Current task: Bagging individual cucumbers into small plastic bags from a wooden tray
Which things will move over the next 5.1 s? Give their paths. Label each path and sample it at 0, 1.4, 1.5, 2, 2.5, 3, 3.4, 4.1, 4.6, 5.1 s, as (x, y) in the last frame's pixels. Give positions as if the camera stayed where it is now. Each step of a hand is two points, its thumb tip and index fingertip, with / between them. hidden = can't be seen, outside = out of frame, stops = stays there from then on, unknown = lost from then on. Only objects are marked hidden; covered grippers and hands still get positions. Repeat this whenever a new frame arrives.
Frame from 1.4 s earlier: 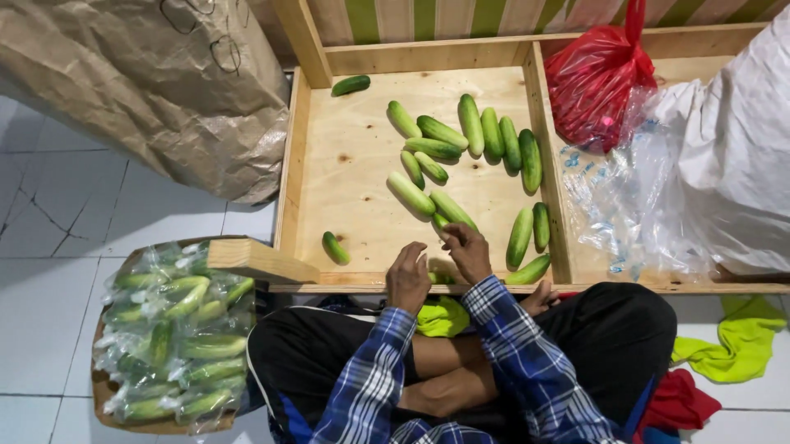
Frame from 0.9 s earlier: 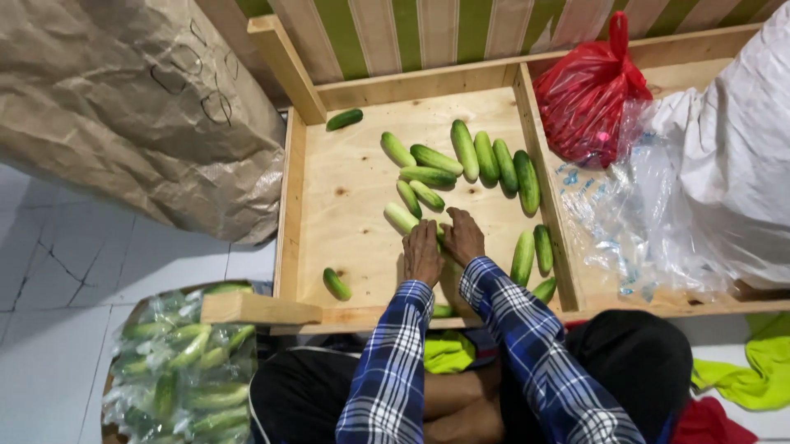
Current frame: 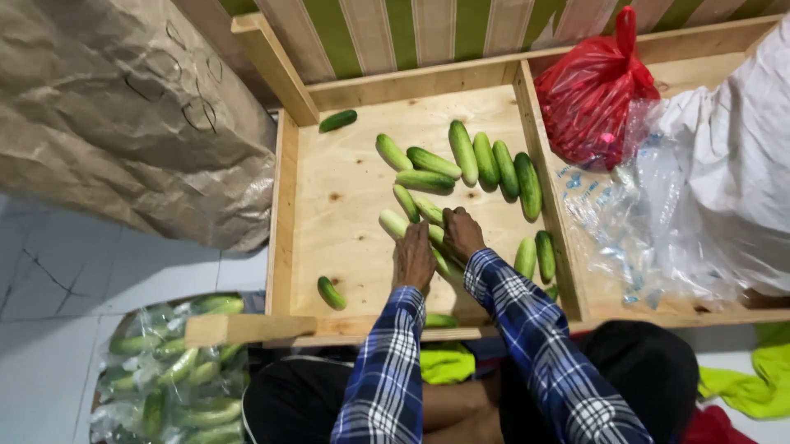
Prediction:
small pale green cucumber: (430, 211) (409, 311) (407, 311) (377, 314) (387, 362) (412, 386) (420, 385) (408, 374) stops
neon yellow-green cloth: (446, 364) (430, 368) (429, 371) (431, 356) (441, 370) (412, 355) (429, 344) (409, 422) stops
left hand: (428, 251)/(426, 221) (417, 318)/(400, 299) (414, 318)/(398, 298) (357, 311)/(362, 293) (361, 352)/(374, 328) (389, 365)/(404, 333) (400, 364)/(406, 335) (387, 366)/(401, 342) (389, 368)/(403, 350) (383, 366)/(396, 344)
right hand: (440, 225)/(444, 217) (424, 371)/(431, 354) (423, 371)/(427, 351) (445, 374)/(432, 351) (450, 402)/(454, 373) (435, 401)/(421, 377) (438, 375)/(433, 351) outside/(414, 437) outside/(419, 440) outside/(416, 438)

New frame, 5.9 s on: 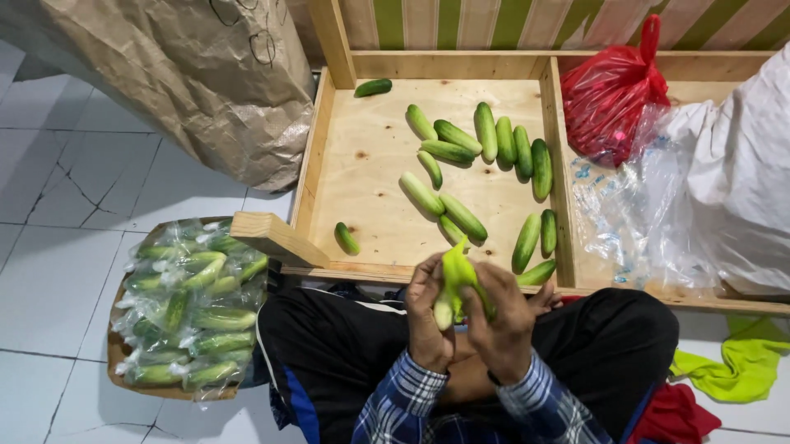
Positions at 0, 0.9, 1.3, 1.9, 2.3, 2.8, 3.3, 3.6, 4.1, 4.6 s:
small pale green cucumber: (444, 305) (449, 299) (437, 283) (447, 277) (504, 259) (573, 224) (576, 218) (575, 218) (572, 221) (589, 205)
neon yellow-green cloth: (460, 274) (472, 263) (463, 287) (459, 302) (454, 296) stops
left hand: (441, 268)/(442, 257) (443, 269)/(457, 259) (424, 266)/(437, 253) (441, 265)/(441, 251) (501, 239)/(508, 235) (583, 211)/(578, 216) (590, 209)/(576, 213) (590, 208)/(577, 212) (585, 207)/(573, 210) (598, 192)/(595, 191)
right hand: (471, 285)/(474, 264) (480, 272)/(485, 253) (463, 294)/(464, 275) (461, 302)/(455, 288) (548, 245)/(547, 237) (579, 235)/(579, 220) (572, 242)/(568, 231) (568, 231)/(569, 231) (608, 207)/(624, 187) (603, 207)/(605, 202)

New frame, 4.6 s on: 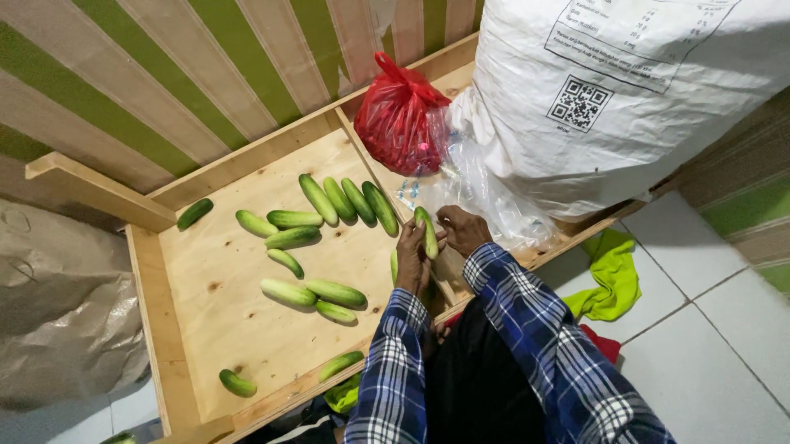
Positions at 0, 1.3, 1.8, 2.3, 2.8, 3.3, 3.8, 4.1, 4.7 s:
small pale green cucumber: (426, 232) (345, 296) (285, 347) (324, 348) (347, 324) (344, 329) (332, 342) (334, 340) (317, 351)
small clear plastic bag: (444, 203) (364, 257) (293, 305) (273, 319) (270, 328) (273, 332) (299, 336) (294, 351) (278, 380)
left hand: (423, 219)/(425, 215) (331, 286)/(340, 274) (279, 354)/(279, 333) (261, 357)/(262, 346) (296, 350)/(278, 346) (289, 359)/(276, 354) (290, 373)/(291, 364) (292, 378)/(279, 369) (260, 389)/(252, 374)
right hand: (442, 221)/(440, 217) (396, 256)/(392, 251) (289, 366)/(297, 337) (332, 356)/(323, 340) (327, 344)/(341, 331) (318, 350)/(336, 338) (310, 370)/(322, 353) (313, 359)/(326, 351) (316, 365)/(311, 354)

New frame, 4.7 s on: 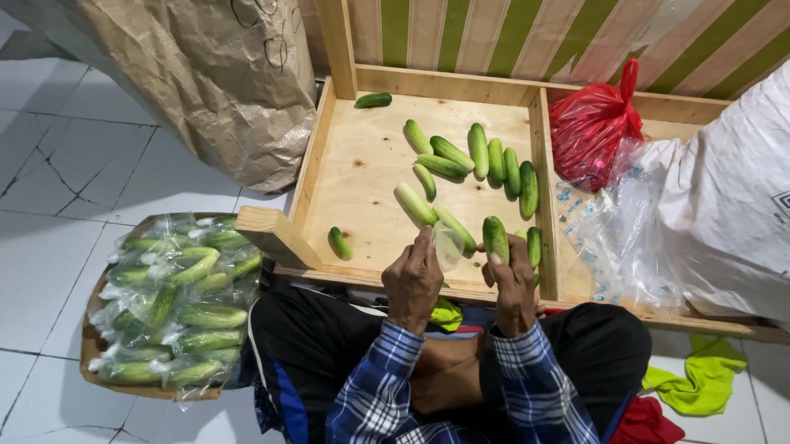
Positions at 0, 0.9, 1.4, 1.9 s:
small clear plastic bag: (447, 244) (464, 259) (448, 263) (456, 255)
left hand: (430, 241)/(430, 227) (466, 243)/(468, 243) (453, 245)/(448, 218) (432, 249)/(446, 241)
right hand: (494, 250)/(483, 243) (462, 269)/(471, 237) (468, 243)/(463, 238) (483, 244)/(482, 225)

